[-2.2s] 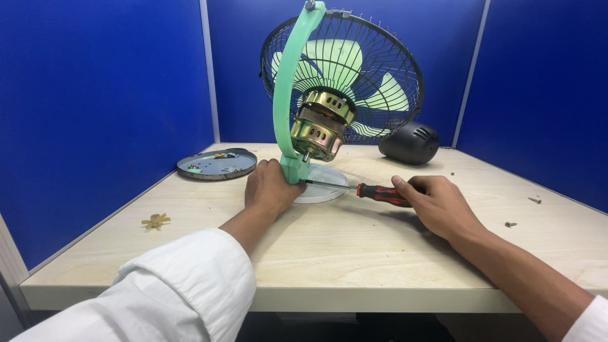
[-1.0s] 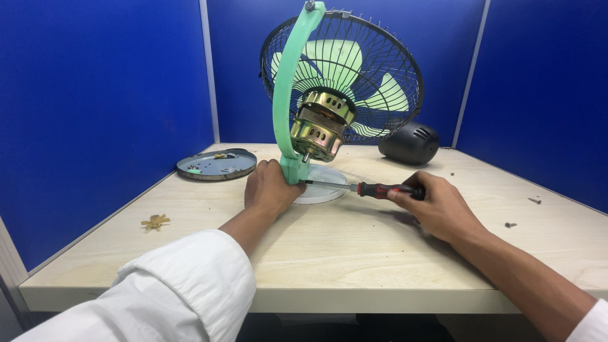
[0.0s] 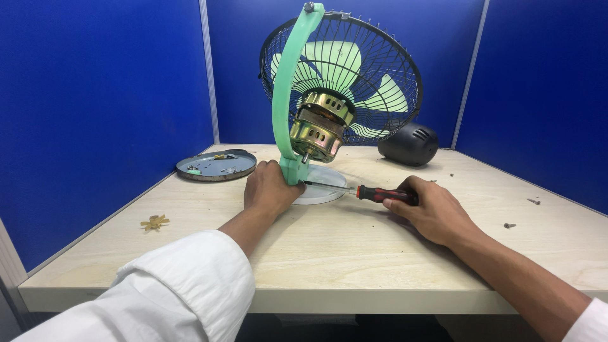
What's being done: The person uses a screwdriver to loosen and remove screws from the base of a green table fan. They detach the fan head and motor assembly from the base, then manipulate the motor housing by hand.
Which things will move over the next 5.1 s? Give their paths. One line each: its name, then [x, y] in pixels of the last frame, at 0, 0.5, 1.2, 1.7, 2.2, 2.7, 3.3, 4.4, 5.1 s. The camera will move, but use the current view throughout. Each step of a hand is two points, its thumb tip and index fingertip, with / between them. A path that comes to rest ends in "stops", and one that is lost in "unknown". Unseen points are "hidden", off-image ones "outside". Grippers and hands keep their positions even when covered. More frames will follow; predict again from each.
right hand: [384, 204]/[402, 204] [387, 197]/[405, 205] [381, 203]/[394, 191] [383, 197]/[399, 195] [385, 186]/[397, 204] [390, 213]/[398, 196] [388, 205]/[403, 188] [391, 186]/[402, 204] [382, 187]/[396, 202]

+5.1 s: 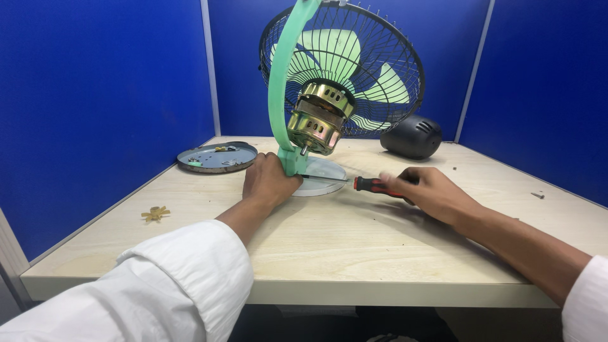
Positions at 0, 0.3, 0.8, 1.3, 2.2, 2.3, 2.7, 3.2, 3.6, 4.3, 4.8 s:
left hand: [299, 179]/[277, 168] [300, 179]/[277, 168] [301, 180]/[278, 168] [297, 179]/[278, 170] [299, 182]/[284, 162] [300, 181]/[291, 159] [300, 186]/[296, 164] stops
right hand: [386, 181]/[400, 197] [380, 186]/[397, 215] [371, 199]/[389, 198] [369, 193]/[381, 189] [367, 198]/[379, 191] [367, 194]/[376, 187] [367, 195]/[378, 191] [374, 208]/[381, 197] [371, 199]/[370, 187] [371, 187]/[378, 181] [370, 197]/[379, 189]

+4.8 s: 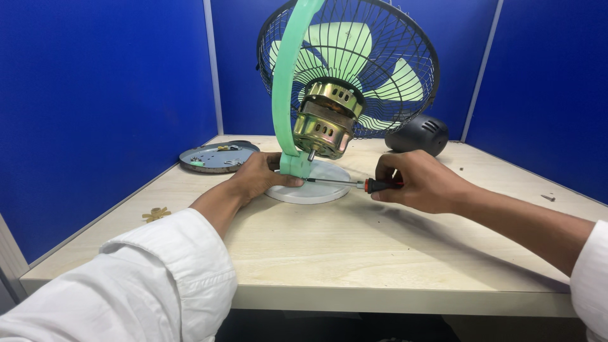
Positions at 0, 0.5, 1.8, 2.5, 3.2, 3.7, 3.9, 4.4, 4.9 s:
left hand: [301, 189]/[298, 166] [301, 189]/[299, 166] [302, 188]/[298, 166] [303, 187]/[301, 166] [303, 191]/[299, 166] [304, 191]/[301, 167] [304, 190]/[301, 166] [305, 189]/[303, 168] [314, 193]/[289, 167]
right hand: [374, 196]/[384, 188] [374, 200]/[381, 195] [373, 203]/[382, 202] [369, 198]/[378, 204] [373, 207]/[382, 191] [373, 196]/[383, 192] [374, 206]/[383, 190] [369, 202]/[383, 192] [384, 210]/[377, 192]

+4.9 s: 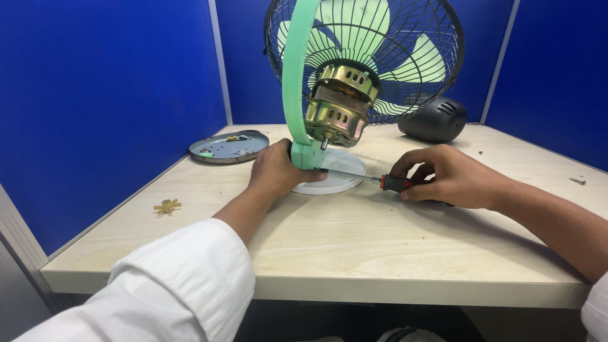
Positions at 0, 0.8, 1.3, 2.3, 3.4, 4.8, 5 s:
green table fan with black cage: [346, 83] [347, 81] [349, 82] [351, 82] [340, 87] [330, 92] [327, 94]
red and black screwdriver: [390, 182] [408, 176] [412, 175] [437, 175] stops
left hand: [325, 182]/[299, 156] [317, 179]/[308, 163] [315, 174]/[315, 177] [348, 175]/[340, 173] [311, 166]/[308, 138] [315, 165]/[313, 151] [313, 164]/[310, 151]
right hand: [399, 199]/[392, 180] [420, 189]/[411, 174] [418, 188]/[412, 167] [354, 184]/[344, 167] [341, 157]/[339, 157] [321, 161]/[329, 153] [320, 163]/[333, 162]

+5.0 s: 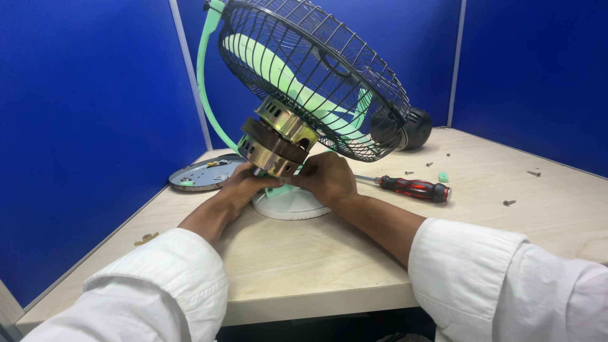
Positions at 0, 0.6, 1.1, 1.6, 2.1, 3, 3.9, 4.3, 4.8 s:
red and black screwdriver: [394, 184] [394, 184] [394, 184] [394, 184] [394, 184] [380, 186] [344, 203] stops
right hand: [289, 182]/[303, 179] [290, 179]/[297, 175] [290, 181]/[296, 174] [291, 177]/[296, 175] [292, 177]/[297, 175] [376, 205]/[393, 192] [354, 208]/[356, 208] stops

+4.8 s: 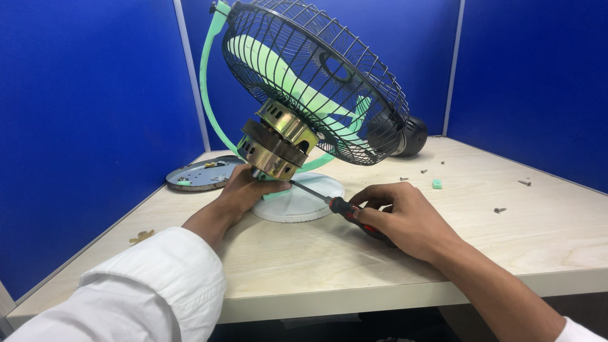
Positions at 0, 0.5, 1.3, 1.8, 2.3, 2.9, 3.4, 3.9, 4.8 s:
green table fan with black cage: [289, 118] [282, 118] [280, 119] [280, 118] [279, 118] [278, 119] [278, 120] [276, 118] [272, 111]
red and black screwdriver: [344, 208] [325, 208] [319, 211] [321, 205] [319, 197] [311, 196] [311, 192] [312, 176] [328, 161]
left hand: [287, 189]/[284, 173] [283, 186]/[281, 169] [282, 188]/[272, 168] [281, 187]/[274, 169] [281, 188]/[272, 169] [279, 187]/[273, 170] [280, 187]/[274, 170] [273, 181]/[264, 166] [268, 178]/[254, 164]
right hand: [354, 214]/[355, 212] [323, 199]/[329, 219] [317, 228]/[333, 209] [324, 218]/[337, 192] [321, 211]/[333, 187] [312, 203]/[330, 198] [316, 198]/[342, 205] [314, 181]/[343, 174] [350, 149]/[357, 160]

